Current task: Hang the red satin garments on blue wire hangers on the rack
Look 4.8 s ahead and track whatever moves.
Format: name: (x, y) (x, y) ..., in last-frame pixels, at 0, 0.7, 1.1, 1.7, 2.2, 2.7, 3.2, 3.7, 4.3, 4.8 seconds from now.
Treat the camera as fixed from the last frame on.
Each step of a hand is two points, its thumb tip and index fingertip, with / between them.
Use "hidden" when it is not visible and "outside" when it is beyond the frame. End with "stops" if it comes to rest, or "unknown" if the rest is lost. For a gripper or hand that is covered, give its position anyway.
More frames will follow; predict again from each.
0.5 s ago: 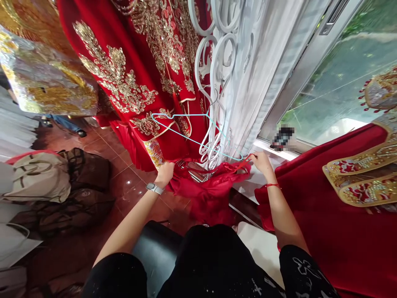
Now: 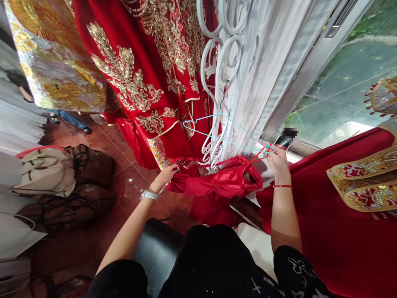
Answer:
red satin dress: (214, 190) (213, 194) (211, 193) (204, 195) (207, 193) (208, 194) (211, 192) (212, 188) stops
blue wire hanger: (222, 134) (214, 133) (205, 130) (200, 130) (200, 131) (201, 132) (212, 136) (218, 136) (220, 137) (222, 137)
left hand: (174, 172)/(179, 172) (177, 182)/(180, 184) (174, 187)/(179, 188) (169, 192)/(171, 196) (171, 181)/(173, 181) (177, 178)/(172, 174) (166, 165)/(167, 167) (161, 144)/(157, 140) (165, 145)/(160, 140) (182, 139)/(179, 132)
right hand: (263, 150)/(263, 150) (250, 155)/(249, 153) (234, 147)/(233, 147) (230, 151)/(229, 150) (230, 146)/(231, 150) (231, 148)/(231, 151) (245, 146)/(243, 145) (254, 142)/(250, 140) stops

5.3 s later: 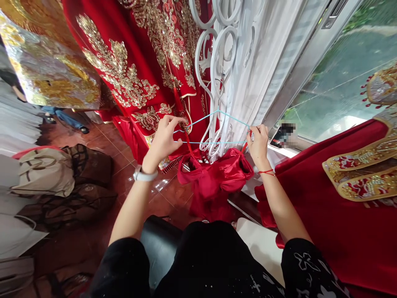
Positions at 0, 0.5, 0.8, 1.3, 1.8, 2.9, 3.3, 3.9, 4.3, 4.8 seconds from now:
red satin dress: (213, 181) (210, 183) (211, 185) (208, 181) (208, 182) (211, 185) (212, 179) (214, 175) stops
left hand: (183, 141)/(187, 129) (183, 169)/(183, 169) (185, 173)/(184, 175) (165, 156)/(165, 152) (168, 142)/(170, 142) (194, 141)/(191, 139) (192, 141)/(188, 143) (192, 139)/(188, 139) stops
right hand: (250, 135)/(244, 132) (230, 143)/(233, 131) (201, 147)/(200, 133) (189, 144)/(187, 146) (190, 146)/(187, 148) (196, 148)/(190, 149) (245, 166)/(251, 160) (279, 137)/(280, 137) (261, 120)/(262, 121) (254, 131)/(253, 125)

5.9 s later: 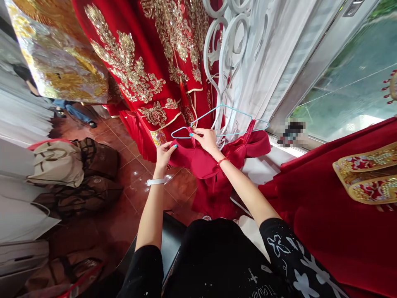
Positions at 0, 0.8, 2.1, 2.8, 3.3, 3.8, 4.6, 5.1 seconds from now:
red satin dress: (214, 174) (216, 173) (226, 171) (227, 169) (228, 168) (217, 173) stops
left hand: (178, 145)/(177, 143) (189, 127)/(190, 128) (257, 137)/(254, 135) (254, 138)/(255, 137) (248, 136)/(254, 137) (187, 137)/(190, 134) (188, 132)/(185, 126) (187, 133)/(183, 127)
right hand: (190, 134)/(189, 134) (192, 136)/(191, 136) (279, 138)/(280, 137) (272, 125)/(270, 124) (253, 130)/(254, 122) (258, 126)/(261, 115) (255, 127)/(253, 120) (254, 126)/(254, 120)

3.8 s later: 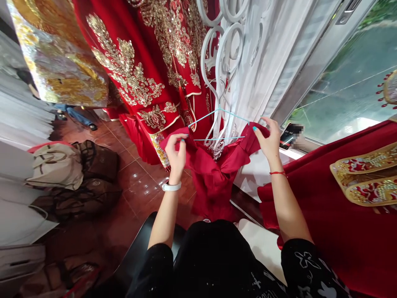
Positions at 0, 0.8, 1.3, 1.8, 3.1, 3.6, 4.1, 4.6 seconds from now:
red satin dress: (215, 175) (214, 177) (214, 177) (213, 177) (213, 181) (208, 187) stops
left hand: (185, 139)/(188, 136) (186, 134)/(183, 129) (185, 136)/(182, 129) (183, 131)/(181, 131) (178, 141)/(181, 135) (175, 157)/(177, 159) (177, 158)/(179, 155) (177, 143)/(177, 139)
right hand: (256, 129)/(259, 118) (253, 129)/(250, 123) (252, 128)/(251, 123) unknown

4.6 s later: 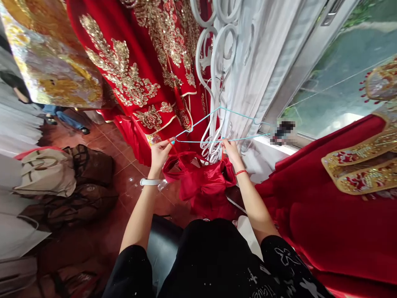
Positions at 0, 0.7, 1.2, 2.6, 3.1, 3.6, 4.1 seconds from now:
red satin dress: (206, 184) (207, 182) (208, 181) (213, 180) (210, 182) stops
left hand: (175, 143)/(174, 139) (193, 137)/(191, 141) (187, 133)/(189, 134) (185, 161)/(190, 155) (181, 175)/(181, 174) (175, 159)/(179, 158) (162, 145)/(162, 144)
right hand: (220, 138)/(218, 142) (216, 142)/(216, 147) (241, 145)/(240, 147) (248, 138)/(245, 129) (201, 143)/(196, 133) (189, 146)/(197, 147) (191, 146)/(198, 148)

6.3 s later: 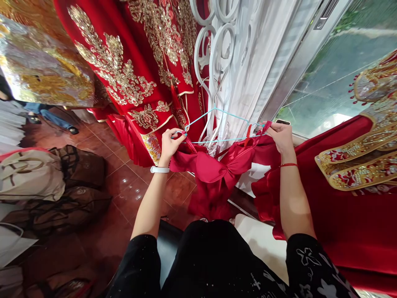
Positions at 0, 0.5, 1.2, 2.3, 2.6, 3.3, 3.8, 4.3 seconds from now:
left hand: (185, 135)/(185, 135) (184, 135)/(183, 134) (185, 137)/(185, 137) (186, 139)/(186, 138) (190, 141)/(190, 141) (187, 141)/(187, 140) (187, 142)/(183, 135) (175, 152)/(172, 149)
right hand: (261, 126)/(262, 125) (246, 129)/(248, 127) (253, 130)/(251, 128) unknown

